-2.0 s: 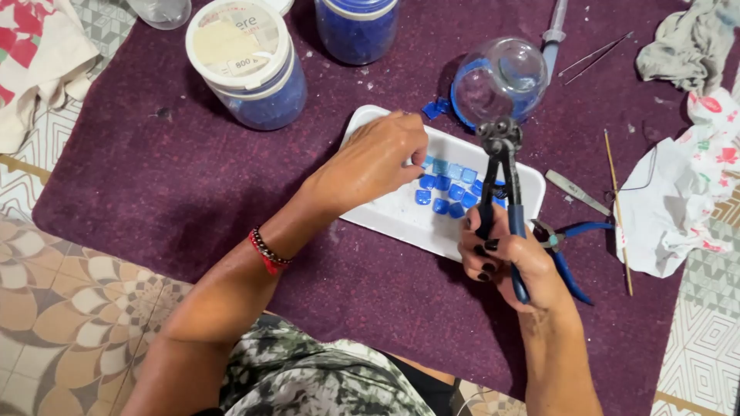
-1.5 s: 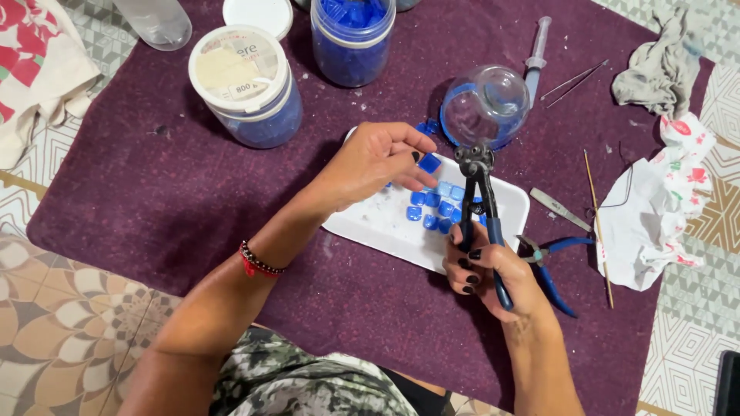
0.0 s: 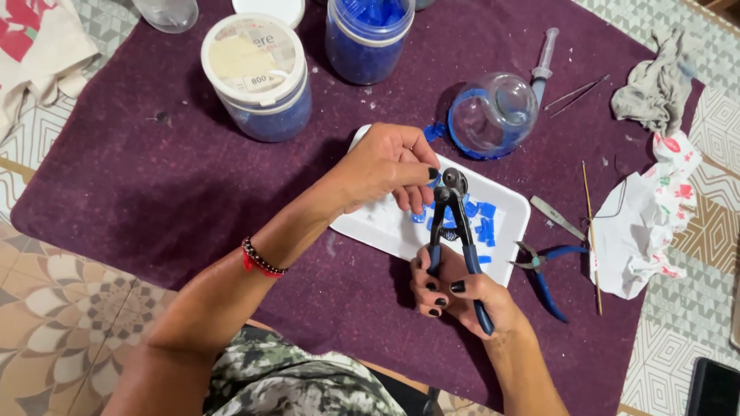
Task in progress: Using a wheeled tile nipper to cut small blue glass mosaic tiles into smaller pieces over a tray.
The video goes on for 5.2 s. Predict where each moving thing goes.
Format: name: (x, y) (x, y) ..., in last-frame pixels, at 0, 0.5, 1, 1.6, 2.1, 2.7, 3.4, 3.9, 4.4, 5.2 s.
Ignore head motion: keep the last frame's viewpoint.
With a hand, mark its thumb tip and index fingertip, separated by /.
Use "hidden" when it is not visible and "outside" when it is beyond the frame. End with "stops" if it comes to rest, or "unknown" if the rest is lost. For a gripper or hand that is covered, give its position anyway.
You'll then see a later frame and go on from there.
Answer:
right hand: (451, 295)/(420, 263) (447, 288)/(430, 269) (457, 290)/(425, 265) (446, 286)/(427, 267) (457, 294)/(426, 267) (453, 304)/(418, 270) (460, 306)/(420, 268) (458, 313)/(415, 272) (456, 308)/(419, 275) (461, 305)/(415, 271)

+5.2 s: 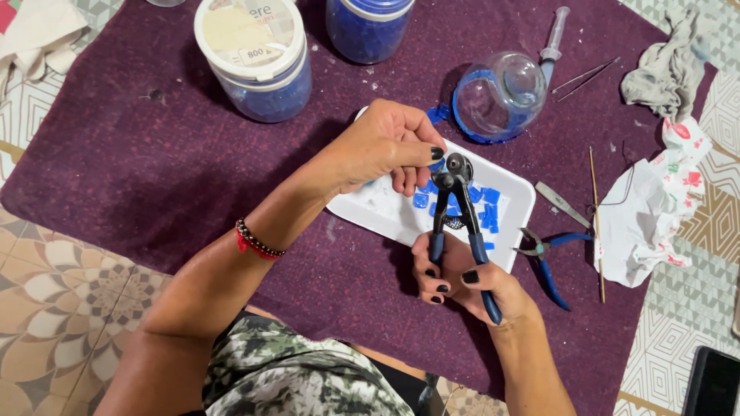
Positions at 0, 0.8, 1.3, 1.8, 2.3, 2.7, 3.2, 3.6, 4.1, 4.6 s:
wheeled tile nipper with dark blue handles: (454, 218) (453, 217) (452, 217) (454, 217) (455, 220) (454, 223) (453, 221) (463, 217) (473, 211) (463, 214)
small blue glass mosaic tile: (437, 163) (433, 166) (433, 165) (433, 164) (436, 169) (436, 169) (434, 168) (442, 164) (438, 139) (443, 154)
left hand: (436, 158)/(445, 152) (433, 157)/(444, 152) (431, 158)/(443, 153) (432, 156)/(442, 153) (435, 163)/(446, 158) (434, 163)/(444, 158) (434, 162)/(443, 159) (440, 159)/(453, 153) (434, 144)/(449, 128) (442, 162)/(449, 143)
right hand: (464, 291)/(417, 257) (457, 279)/(422, 254) (451, 277)/(431, 255) (450, 273)/(435, 254) (464, 295)/(420, 258) (459, 297)/(417, 259) (454, 289)/(425, 257) (464, 274)/(440, 252) (477, 271)/(442, 242) (469, 280)/(434, 249)

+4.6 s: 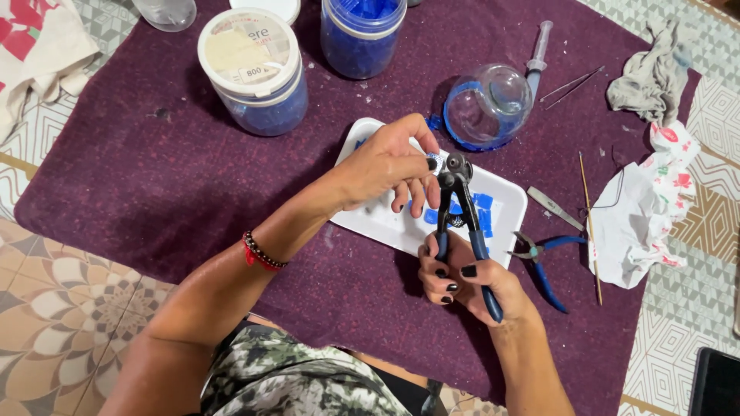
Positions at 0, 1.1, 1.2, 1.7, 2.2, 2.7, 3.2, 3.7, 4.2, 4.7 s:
left hand: (433, 168)/(440, 149) (430, 165)/(438, 151) (431, 167)/(438, 153) (432, 166)/(440, 152) (432, 165)/(440, 150) (431, 166)/(440, 151) (431, 164)/(439, 150) (434, 163)/(443, 153) (434, 163)/(442, 153) (444, 157)/(453, 132)
right hand: (463, 281)/(429, 252) (444, 268)/(433, 253) (457, 274)/(432, 252) (461, 287)/(420, 254) (455, 279)/(424, 255) (450, 279)/(423, 254) (445, 277)/(425, 255) (462, 290)/(422, 254) (454, 285)/(424, 258) (474, 271)/(441, 245)

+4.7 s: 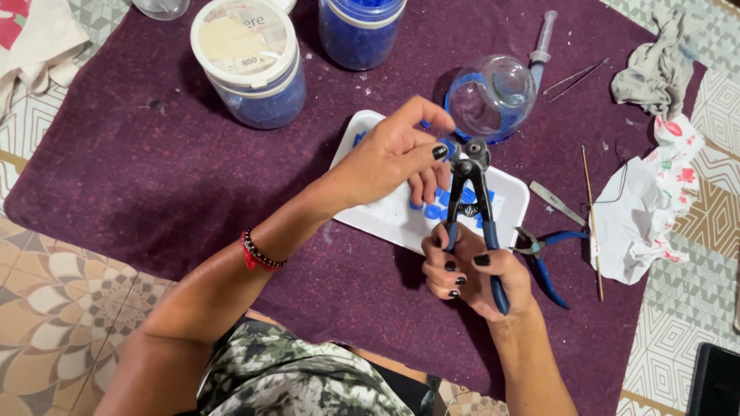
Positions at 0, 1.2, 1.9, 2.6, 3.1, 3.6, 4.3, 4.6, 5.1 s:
wheeled tile nipper with dark blue handles: (469, 208) (461, 209) (455, 211) stops
left hand: (445, 151)/(455, 125) (433, 162)/(442, 140) (432, 163)/(443, 139) (433, 162)/(444, 143) (437, 157)/(443, 141) (438, 154)/(443, 140) (434, 164)/(445, 146) stops
right hand: (476, 267)/(441, 241) (468, 274)/(432, 242) (454, 273)/(427, 246) (460, 276)/(430, 248) (454, 273)/(428, 248) (439, 266)/(426, 248) (456, 277)/(424, 248) (451, 277)/(423, 251) (448, 277)/(422, 249)

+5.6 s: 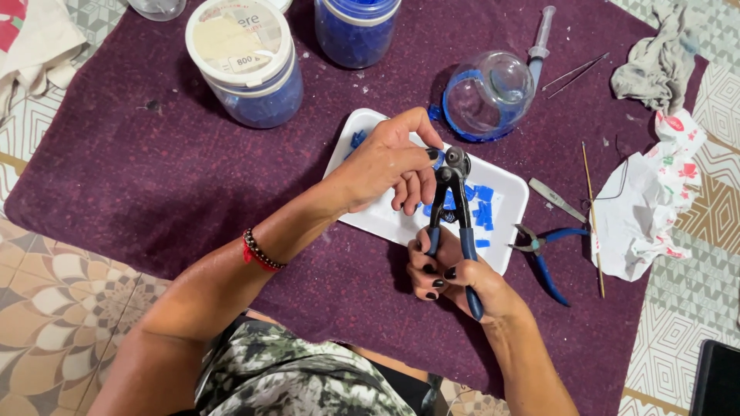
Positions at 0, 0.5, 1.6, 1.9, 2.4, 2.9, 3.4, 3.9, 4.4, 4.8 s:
right hand: (446, 283)/(422, 248) (447, 291)/(419, 251) (442, 265)/(428, 246) (461, 272)/(434, 241) (451, 283)/(419, 246) (448, 283)/(421, 247) (444, 280)/(419, 247) (438, 270)/(423, 248) (448, 277)/(421, 247) (444, 269)/(430, 251)

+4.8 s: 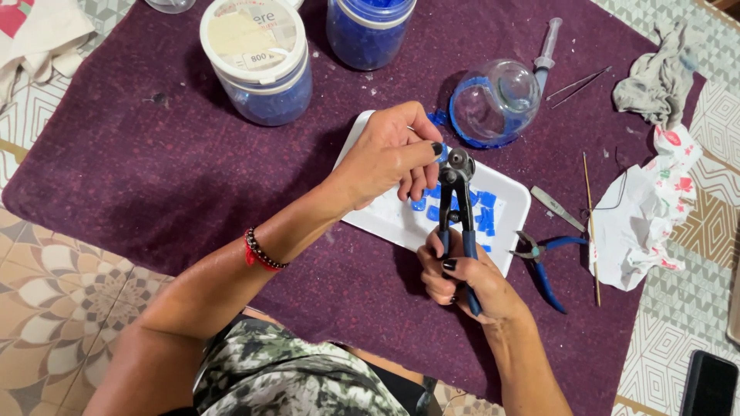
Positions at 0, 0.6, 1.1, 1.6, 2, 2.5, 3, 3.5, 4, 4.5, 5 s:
wheeled tile nipper with dark blue handles: (454, 214) (455, 216) (456, 214) (499, 209) (466, 212) (457, 218) stops
left hand: (437, 154)/(441, 142) (439, 158)/(444, 144) (436, 155)/(442, 142) (448, 142)/(457, 134) (439, 157)/(456, 143) (440, 159)/(454, 147) (440, 158)/(454, 149) stops
right hand: (446, 273)/(433, 254) (459, 279)/(427, 251) (452, 269)/(436, 252) (464, 265)/(452, 235) (460, 268)/(432, 243) (453, 281)/(422, 250) (446, 279)/(423, 250) (447, 276)/(429, 253) (451, 286)/(422, 251) stops

